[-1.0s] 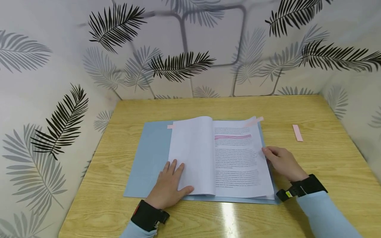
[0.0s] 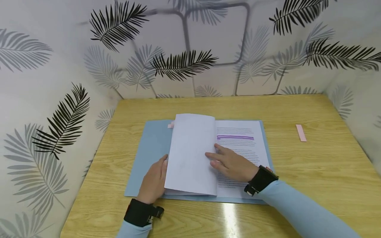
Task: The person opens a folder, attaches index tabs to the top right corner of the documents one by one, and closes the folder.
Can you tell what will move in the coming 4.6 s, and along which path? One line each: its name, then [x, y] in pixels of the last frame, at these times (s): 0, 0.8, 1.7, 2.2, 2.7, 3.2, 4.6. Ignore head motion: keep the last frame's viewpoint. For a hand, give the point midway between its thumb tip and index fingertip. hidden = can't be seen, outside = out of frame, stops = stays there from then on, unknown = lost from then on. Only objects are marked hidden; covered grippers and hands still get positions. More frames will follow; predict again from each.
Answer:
left hand: [170, 155] [175, 161] [175, 160] [172, 159] [172, 161] [173, 161] [189, 164]
right hand: [208, 155] [204, 158] [203, 156] [203, 155] [203, 155] [217, 148] [291, 136]

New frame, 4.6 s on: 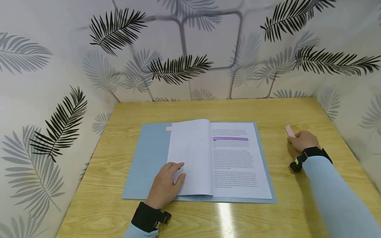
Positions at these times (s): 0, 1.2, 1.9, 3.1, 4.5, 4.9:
pad of pink index tabs: [291, 133] [215, 165] [214, 162] [215, 157] [214, 152] [217, 151]
left hand: [186, 165] [211, 162] [215, 159] [212, 155] [215, 157] [214, 160]
right hand: [284, 137] [221, 162] [219, 158] [220, 154] [216, 153] [216, 150]

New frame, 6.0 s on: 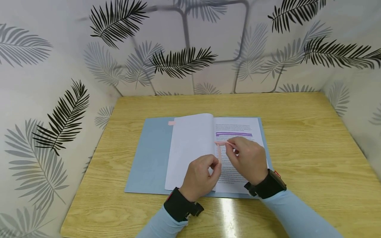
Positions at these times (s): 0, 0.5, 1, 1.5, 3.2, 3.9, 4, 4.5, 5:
pad of pink index tabs: [226, 143] [229, 142] [250, 134] [288, 131] [292, 131] stops
single pink index tab: [219, 152] [220, 153] [223, 156] [188, 155] [184, 157] [216, 149] [219, 151] [226, 151] [220, 159]
left hand: [218, 162] [218, 162] [213, 163] [186, 164] [185, 167] [210, 160] [214, 160] [218, 161] [221, 155]
right hand: [226, 142] [229, 140] [247, 133] [283, 129] [285, 127] [222, 154] [221, 153] [224, 153] [222, 158]

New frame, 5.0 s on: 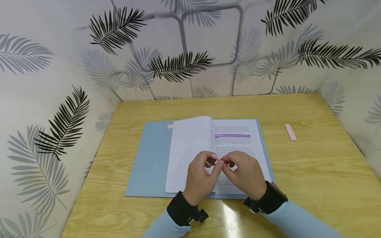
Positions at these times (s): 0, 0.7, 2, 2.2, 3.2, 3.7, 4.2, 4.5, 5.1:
single pink index tab: [218, 160] [217, 162] [249, 151] [251, 147] [256, 125] [253, 123] stops
left hand: [219, 156] [218, 157] [220, 162] [219, 162] [221, 165] stops
right hand: [220, 159] [217, 161] [247, 147] [248, 144] [250, 124] [246, 123] stops

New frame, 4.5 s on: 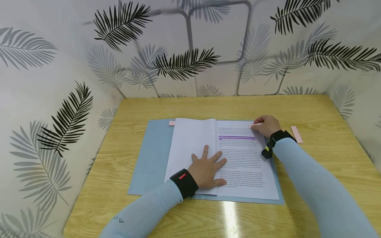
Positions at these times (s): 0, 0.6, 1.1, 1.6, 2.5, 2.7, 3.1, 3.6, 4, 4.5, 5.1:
right hand: [249, 125] [250, 125] [250, 125] [250, 125] [250, 126] [249, 126] [249, 127] [259, 125] [251, 122] stops

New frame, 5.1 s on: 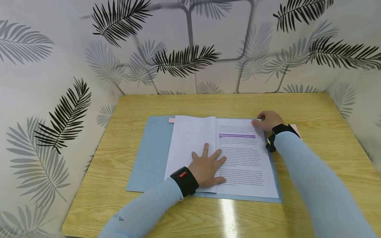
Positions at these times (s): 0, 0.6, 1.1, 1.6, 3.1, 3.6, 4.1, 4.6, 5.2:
right hand: [252, 120] [250, 123] [250, 122] [253, 122] [250, 120] [250, 122] [257, 119] [265, 148] [259, 153]

